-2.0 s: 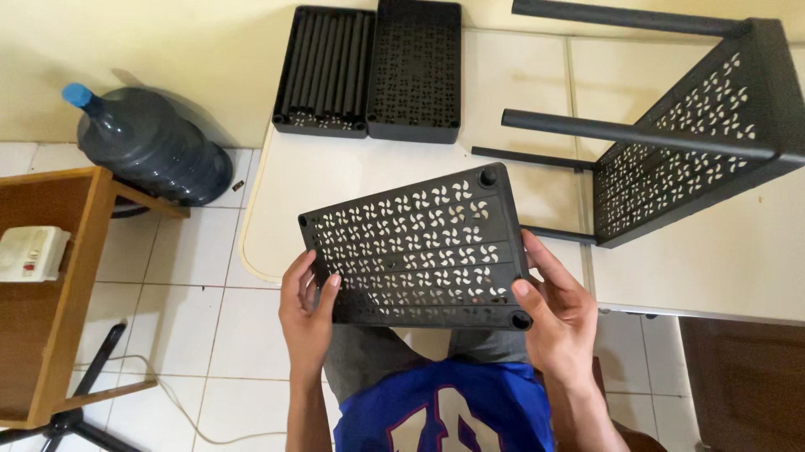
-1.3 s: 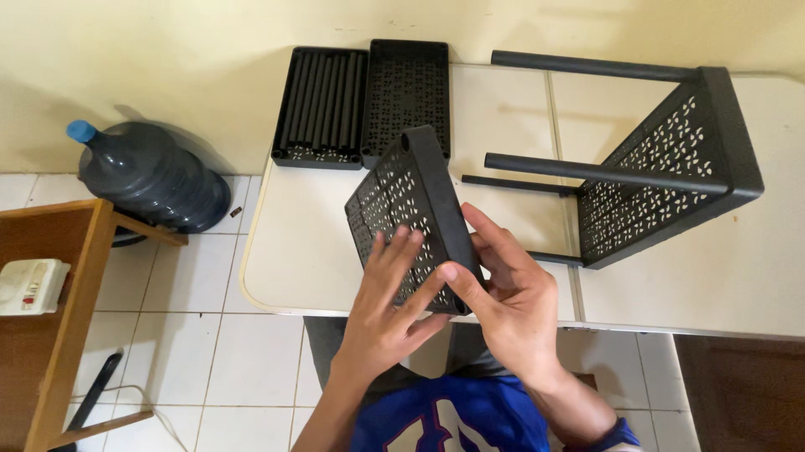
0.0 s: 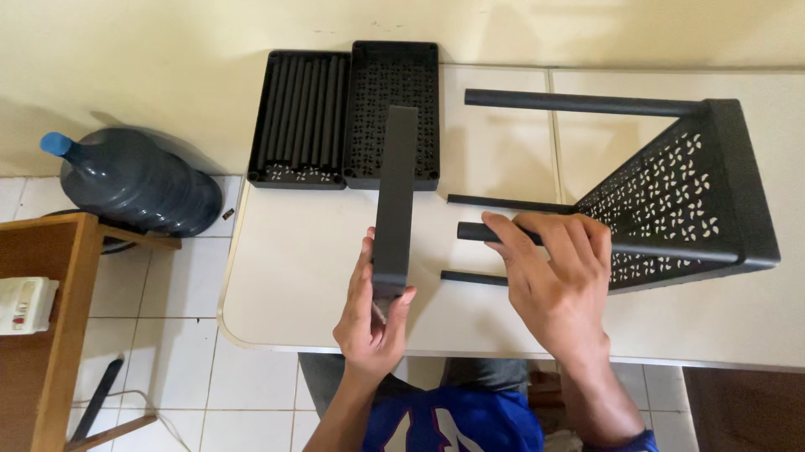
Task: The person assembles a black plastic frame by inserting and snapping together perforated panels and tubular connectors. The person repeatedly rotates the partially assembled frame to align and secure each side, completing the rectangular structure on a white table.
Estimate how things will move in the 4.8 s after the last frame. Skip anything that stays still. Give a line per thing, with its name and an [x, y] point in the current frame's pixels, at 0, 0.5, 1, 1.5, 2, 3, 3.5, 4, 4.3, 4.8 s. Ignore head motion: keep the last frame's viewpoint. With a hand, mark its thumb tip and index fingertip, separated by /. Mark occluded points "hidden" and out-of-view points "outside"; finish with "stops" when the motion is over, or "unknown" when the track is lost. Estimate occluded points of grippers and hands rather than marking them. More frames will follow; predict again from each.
black perforated plastic tray: [395, 203] [375, 207] [369, 207] [368, 204] [364, 205] [373, 209] stops
black perforated tray with four tube legs: [660, 201] [603, 199] [579, 203] [574, 195] [569, 192] [572, 197] [559, 197] [568, 193] [565, 194] [572, 196]
left hand: [410, 290]/[367, 261] [400, 292]/[371, 269] [400, 295]/[361, 275] [402, 294]/[366, 271] [399, 295]/[359, 274] [409, 299]/[373, 275] [410, 299]/[369, 274] [410, 302]/[373, 276] stops
right hand: [492, 242]/[493, 213] [451, 279]/[442, 251] [433, 288]/[423, 257] [433, 283]/[422, 253] [428, 281]/[419, 252] [420, 286]/[439, 265] [416, 281]/[436, 250] [419, 283]/[444, 263] [417, 285]/[434, 259] [418, 283]/[441, 258]

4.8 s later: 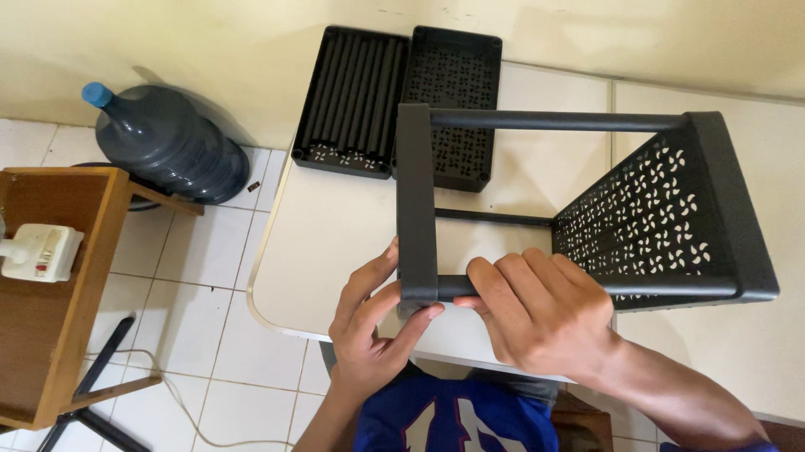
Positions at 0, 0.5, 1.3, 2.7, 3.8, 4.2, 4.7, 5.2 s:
right hand: [459, 292]/[485, 267] [460, 297]/[479, 275] [466, 291]/[497, 275] [464, 283]/[500, 286] [464, 285]/[491, 275] [458, 284]/[480, 263] [459, 283]/[496, 257] [461, 279]/[493, 278]

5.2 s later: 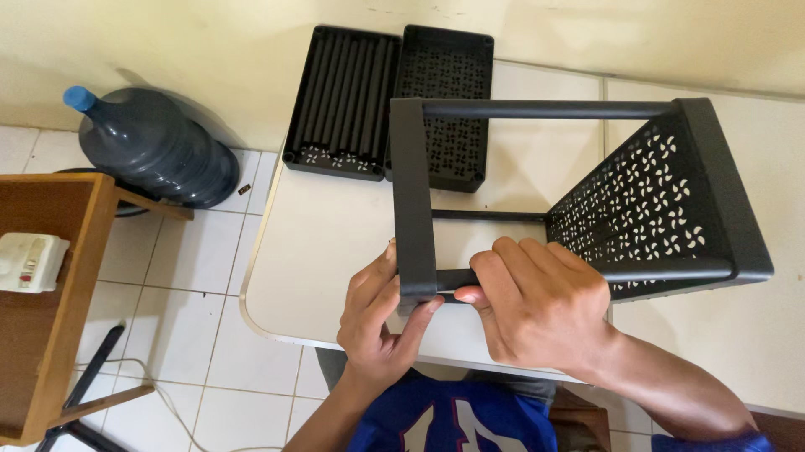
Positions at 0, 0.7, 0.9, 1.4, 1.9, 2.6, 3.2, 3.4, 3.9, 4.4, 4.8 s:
right hand: [460, 279]/[492, 277] [465, 277]/[490, 258] [464, 279]/[488, 261] [461, 283]/[486, 274] [460, 275]/[482, 253] [458, 283]/[478, 271] [459, 275]/[483, 252] [464, 279]/[488, 266] [457, 290]/[477, 262] [463, 276]/[487, 259] [462, 283]/[484, 267]

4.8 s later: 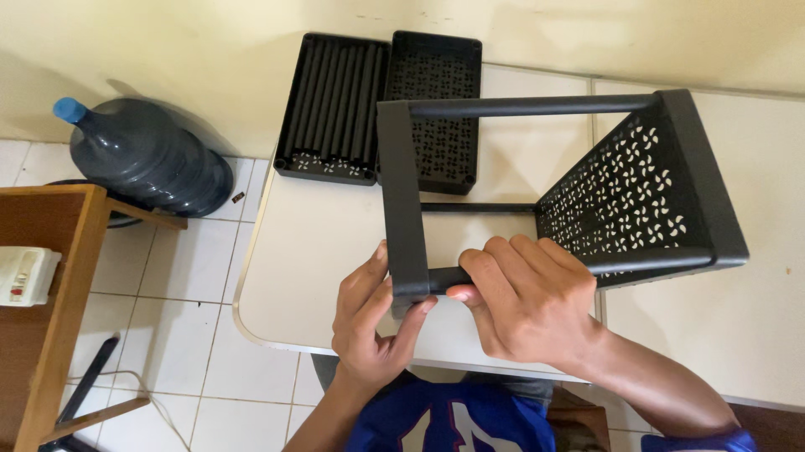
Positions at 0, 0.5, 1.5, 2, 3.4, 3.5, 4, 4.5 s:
black perforated plastic tray: [402, 205] [401, 199] [459, 206] [470, 204] [460, 205] [461, 205] [447, 206] [419, 209]
black perforated tray with four tube legs: [626, 193] [654, 186] [659, 183] [663, 182] [657, 182] [659, 183] [653, 182] [651, 191]
left hand: [429, 297]/[391, 277] [484, 308]/[479, 292] [627, 254]/[610, 229] [638, 262]/[628, 226] [643, 250]/[631, 227] [652, 251]/[633, 225] [646, 256]/[630, 224] [558, 270]/[565, 244]
right hand: [452, 280]/[473, 264] [552, 274]/[563, 252] [627, 268]/[695, 226] [627, 263]/[696, 224] [624, 266]/[694, 225] [623, 267]/[695, 227] [621, 264]/[689, 221] [629, 262]/[715, 227]

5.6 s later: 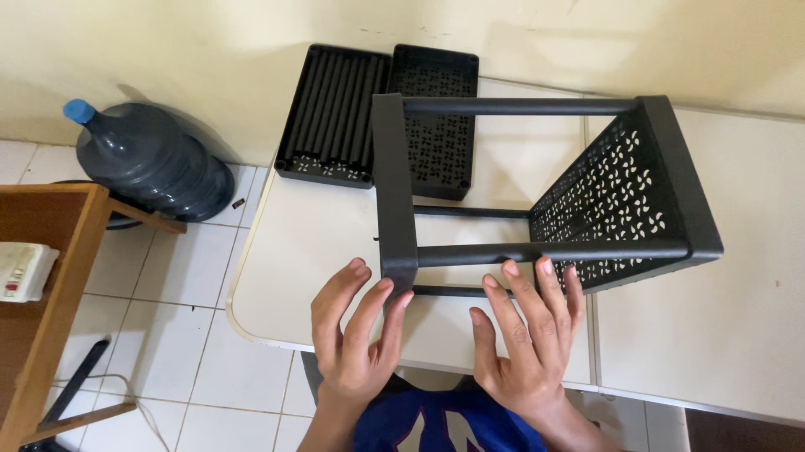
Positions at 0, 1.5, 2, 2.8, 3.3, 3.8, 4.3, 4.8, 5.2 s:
black perforated plastic tray: [395, 195] [386, 232] [385, 230] [387, 219] [387, 191] [380, 185] stops
black perforated tray with four tube legs: [614, 201] [607, 234] [586, 231] [578, 212] [571, 191] [559, 186] [552, 183] stops
left hand: [406, 291]/[385, 283] [402, 300]/[376, 268] [402, 263]/[377, 234] [398, 283]/[365, 238] [402, 319]/[382, 277] [398, 318]/[372, 284] [395, 322]/[372, 287] stops
right hand: [479, 307]/[490, 281] [610, 285]/[621, 261] [607, 245]/[608, 219] [564, 264]/[603, 216] [490, 300]/[492, 267] [435, 312]/[430, 287] [441, 320]/[435, 293] stops

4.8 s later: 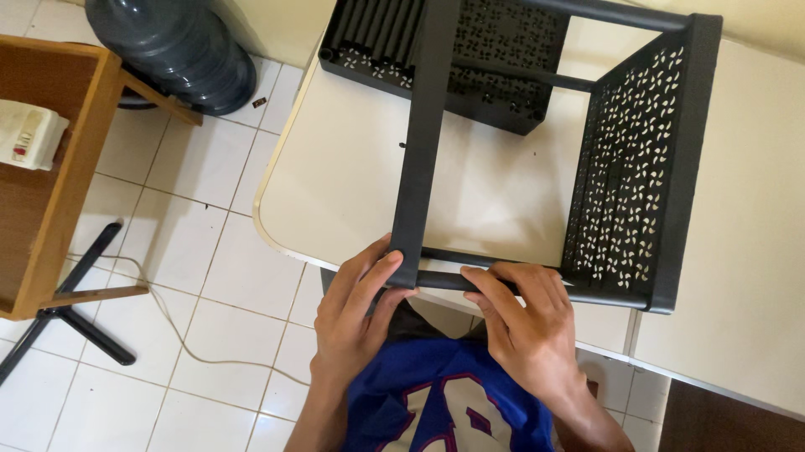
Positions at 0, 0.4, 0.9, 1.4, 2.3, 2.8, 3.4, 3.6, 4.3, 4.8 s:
black perforated tray with four tube legs: [633, 166] [631, 165] [628, 165] [625, 164] [619, 163] [614, 162] [610, 163] stops
right hand: [470, 295]/[470, 270] [471, 293]/[471, 269] [468, 294]/[470, 270] [467, 291]/[468, 268] [466, 290]/[475, 274] [450, 286]/[466, 265] [455, 294]/[469, 288] [446, 301]/[464, 277] [448, 296]/[476, 293] [449, 298]/[468, 282]

